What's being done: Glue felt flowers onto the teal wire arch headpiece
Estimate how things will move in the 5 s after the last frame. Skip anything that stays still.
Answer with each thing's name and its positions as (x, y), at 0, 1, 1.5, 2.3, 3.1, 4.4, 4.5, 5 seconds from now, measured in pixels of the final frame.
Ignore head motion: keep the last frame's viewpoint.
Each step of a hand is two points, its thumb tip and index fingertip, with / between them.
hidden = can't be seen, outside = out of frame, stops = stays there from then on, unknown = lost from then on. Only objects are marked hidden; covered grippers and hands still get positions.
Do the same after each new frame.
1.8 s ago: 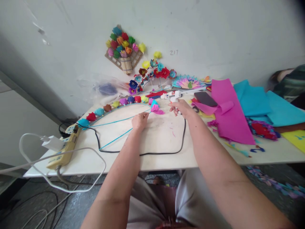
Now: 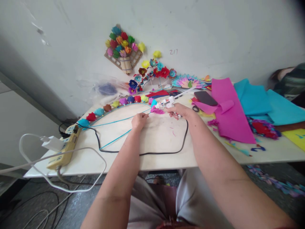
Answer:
pink flower on a teal stem: (154, 110) (155, 110) (155, 110) (155, 109) (152, 104) stops
left hand: (148, 114)/(148, 117) (148, 115)/(148, 117) (149, 114)/(148, 118) (148, 114)/(148, 117) (146, 113)/(144, 113) stops

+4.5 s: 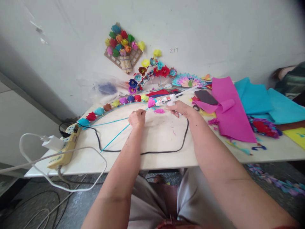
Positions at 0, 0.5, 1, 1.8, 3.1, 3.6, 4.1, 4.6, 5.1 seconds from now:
white hot glue gun: (167, 100) (167, 99) (165, 101) (169, 98) (165, 101) (166, 100) (169, 99) (173, 96) (168, 99)

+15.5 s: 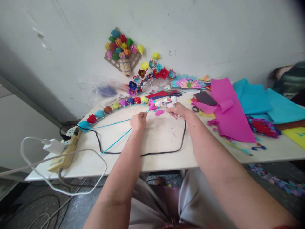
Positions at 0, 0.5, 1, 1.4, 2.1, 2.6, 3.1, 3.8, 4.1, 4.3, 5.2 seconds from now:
white hot glue gun: (167, 101) (169, 100) (170, 98) (171, 97) (172, 97) (171, 99) (172, 99) (177, 97) (175, 97) (176, 97) (171, 99)
pink flower on a teal stem: (152, 106) (153, 107) (151, 106) (151, 105) (154, 103) (156, 105) (157, 105) (167, 93) (156, 97) (162, 92) (146, 106)
left hand: (147, 113)/(145, 115) (147, 113)/(146, 115) (146, 114)/(145, 116) (145, 113)/(143, 114) (151, 112)/(150, 115) (154, 113)/(151, 116) (153, 111)/(150, 115) (158, 101)/(155, 103) (148, 102)/(147, 103) (150, 100)/(149, 100) (139, 110)/(140, 108)
right hand: (165, 110)/(170, 113) (166, 110)/(170, 112) (166, 107)/(171, 111) (167, 105)/(170, 109) (166, 104)/(168, 106) (165, 104)/(167, 106) (165, 104)/(167, 105) (169, 102)/(170, 104) (168, 103)/(170, 104) (168, 103)/(170, 104) (165, 105)/(166, 106)

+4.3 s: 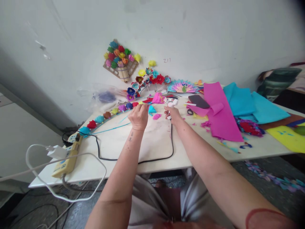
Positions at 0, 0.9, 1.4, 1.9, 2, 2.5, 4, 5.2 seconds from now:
white hot glue gun: (171, 102) (167, 104) (167, 104) (168, 104) (168, 103) (168, 103) (168, 104) (159, 107)
pink flower on a teal stem: (158, 99) (144, 111) (146, 110) (150, 112) (154, 114) (156, 106) (150, 110) (147, 110)
left hand: (147, 106)/(146, 106) (138, 115)/(139, 113) (140, 114)/(140, 113) (141, 113)/(142, 112) (143, 113)/(144, 112) (147, 114)/(148, 113) (143, 118)/(143, 118) (141, 118)/(141, 119)
right hand: (165, 107)/(166, 108) (161, 110)/(163, 110) (162, 110)/(163, 111) (162, 109)/(163, 110) (162, 109)/(164, 110) (162, 109)/(164, 110) (162, 109)/(163, 110) (156, 114)/(159, 116)

